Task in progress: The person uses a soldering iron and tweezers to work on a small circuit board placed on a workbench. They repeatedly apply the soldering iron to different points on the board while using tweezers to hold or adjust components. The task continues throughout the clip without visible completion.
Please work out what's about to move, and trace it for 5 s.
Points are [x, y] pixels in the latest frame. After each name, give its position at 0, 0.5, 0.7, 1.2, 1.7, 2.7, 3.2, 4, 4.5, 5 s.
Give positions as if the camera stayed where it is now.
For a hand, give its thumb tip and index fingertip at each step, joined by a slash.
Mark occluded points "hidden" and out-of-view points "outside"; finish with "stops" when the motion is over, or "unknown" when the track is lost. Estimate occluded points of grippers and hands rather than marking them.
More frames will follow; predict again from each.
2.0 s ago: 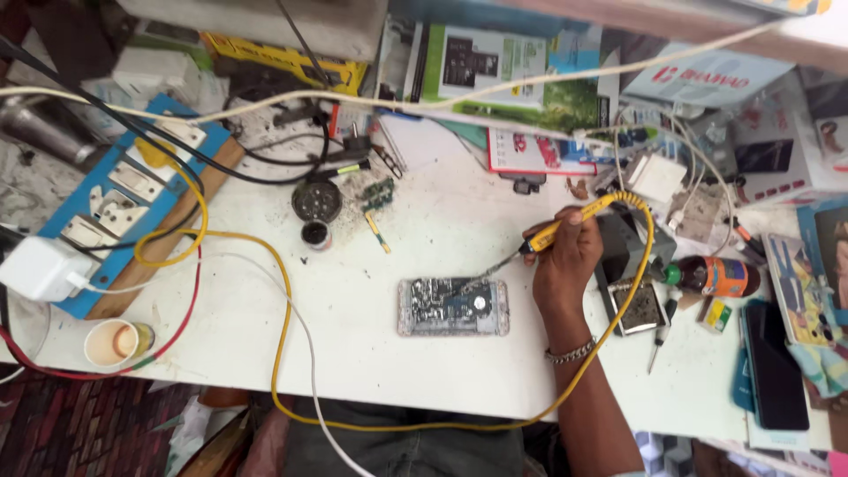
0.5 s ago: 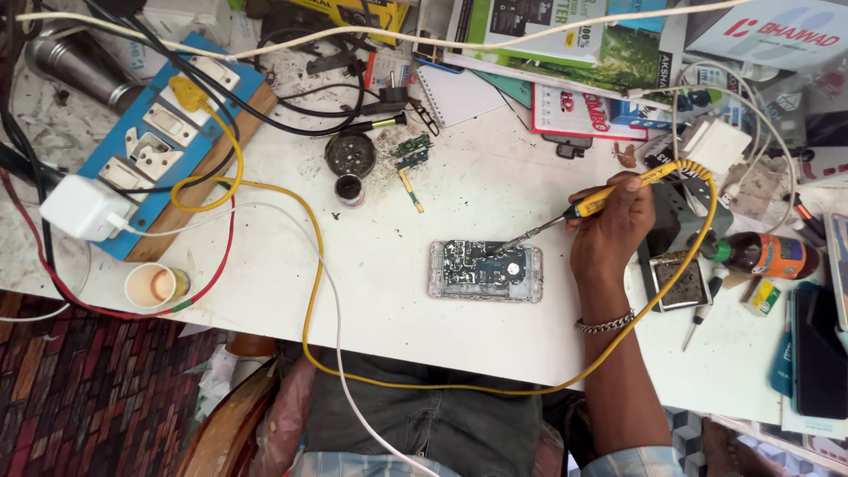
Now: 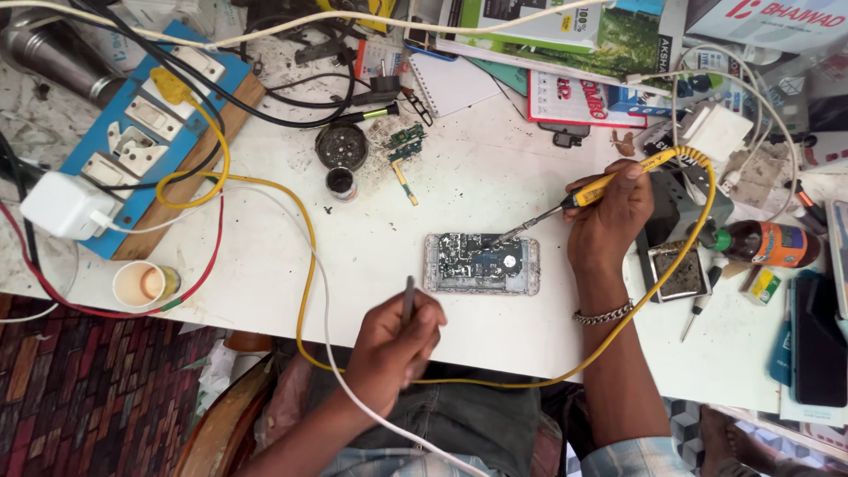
metal tweezers: [408, 302] hidden hidden hidden hidden [420, 205] [416, 213] stops
left hand: [428, 312]/[436, 328] [467, 285]/[452, 241] [463, 281]/[452, 239] [454, 272]/[448, 238] [454, 268]/[447, 237] [432, 213]/[436, 210] [424, 211]/[426, 208] stops
right hand: [639, 167]/[609, 171] [636, 167]/[606, 171] [635, 167]/[607, 170] [640, 166]/[610, 170] [642, 167]/[610, 170] [657, 166]/[624, 170] [653, 165]/[621, 171] stops

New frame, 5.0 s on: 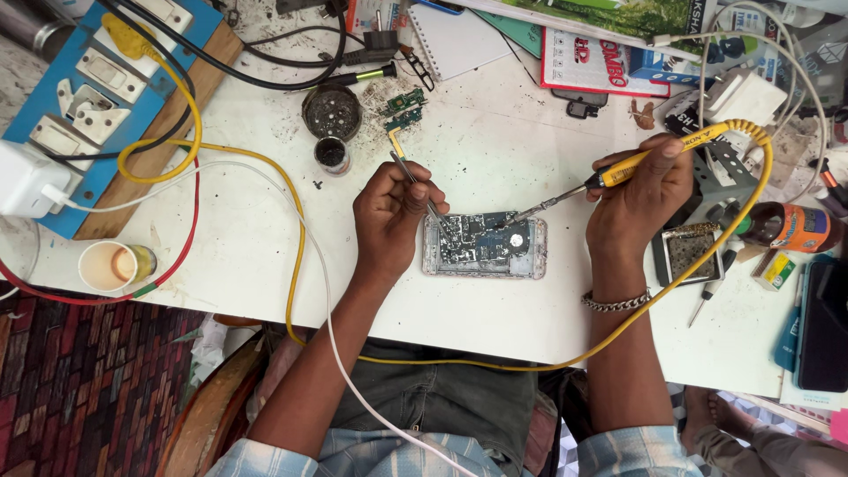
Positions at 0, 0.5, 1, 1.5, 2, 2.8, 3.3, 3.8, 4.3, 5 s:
metal tweezers: [419, 188] [419, 189] [419, 191] [419, 190] [419, 189] [420, 190] [419, 190] [421, 189] [420, 186] [436, 186]
left hand: [424, 186]/[427, 179] [424, 186]/[427, 180] [424, 187]/[427, 181] [424, 187]/[429, 182] [423, 187]/[428, 181] [425, 187]/[430, 181] [426, 186]/[430, 182] [427, 186]/[431, 182] [425, 182]/[430, 178] [443, 179]/[446, 184]
right hand: [681, 145]/[645, 148] [676, 144]/[641, 149] [672, 146]/[636, 153] [678, 143]/[640, 150] [672, 145]/[637, 150] [662, 144]/[627, 149] [663, 144]/[628, 149] [663, 146]/[626, 155] [682, 144]/[640, 152] [672, 144]/[640, 148]

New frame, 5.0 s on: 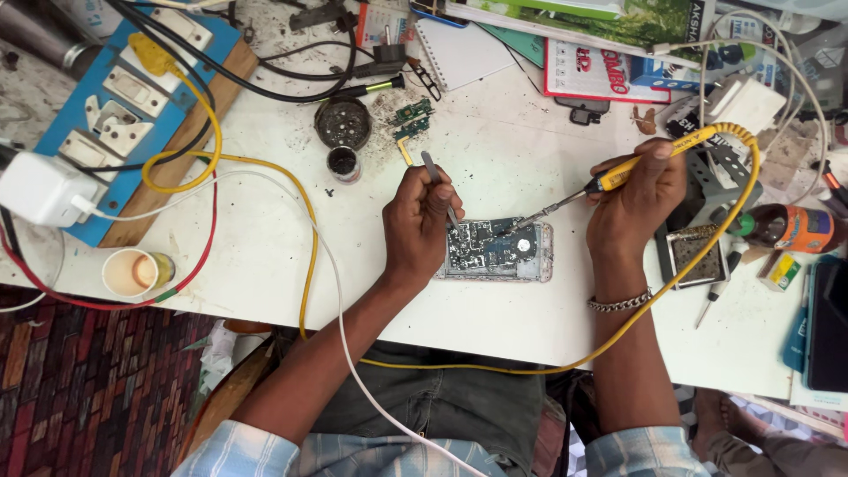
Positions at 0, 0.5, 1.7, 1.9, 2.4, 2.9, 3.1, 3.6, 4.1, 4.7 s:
metal tweezers: [441, 189] [455, 187] [446, 163] stops
left hand: [448, 183]/[451, 188] [461, 178]/[465, 183] [449, 135]/[458, 148] stops

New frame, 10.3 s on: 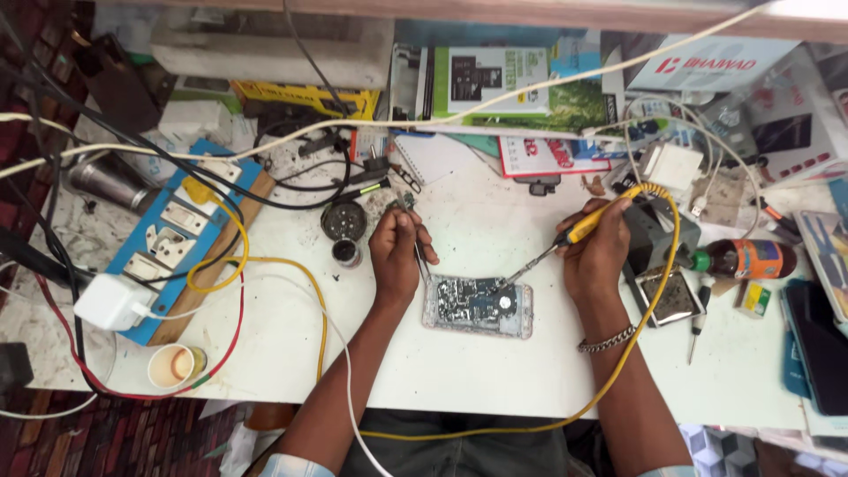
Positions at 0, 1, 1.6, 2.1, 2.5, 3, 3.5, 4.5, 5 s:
yellow soldering iron: [583, 228] [592, 230] [598, 225] [596, 226] [595, 225] [594, 227] [597, 226] [601, 226] [585, 226]
metal tweezers: [416, 245] [425, 221] stops
left hand: [403, 214]/[419, 225] [420, 198]/[435, 205] stops
right hand: [630, 200]/[590, 208] [649, 205]/[602, 208] [661, 204]/[613, 206] [656, 204]/[609, 205] [655, 204]/[608, 206] [654, 204]/[607, 207] [657, 203]/[607, 205] [665, 208]/[614, 208] [645, 204]/[599, 206]

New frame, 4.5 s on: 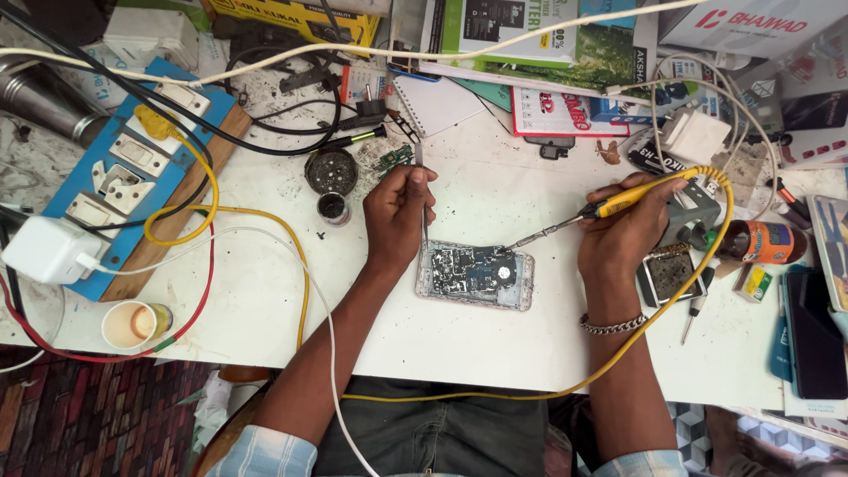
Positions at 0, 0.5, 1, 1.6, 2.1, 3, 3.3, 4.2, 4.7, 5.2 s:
yellow soldering iron: [613, 204] [596, 203] [590, 203] [582, 206] stops
right hand: [686, 185]/[627, 184] [664, 180]/[612, 182] [656, 180]/[604, 181] [649, 180]/[596, 181] stops

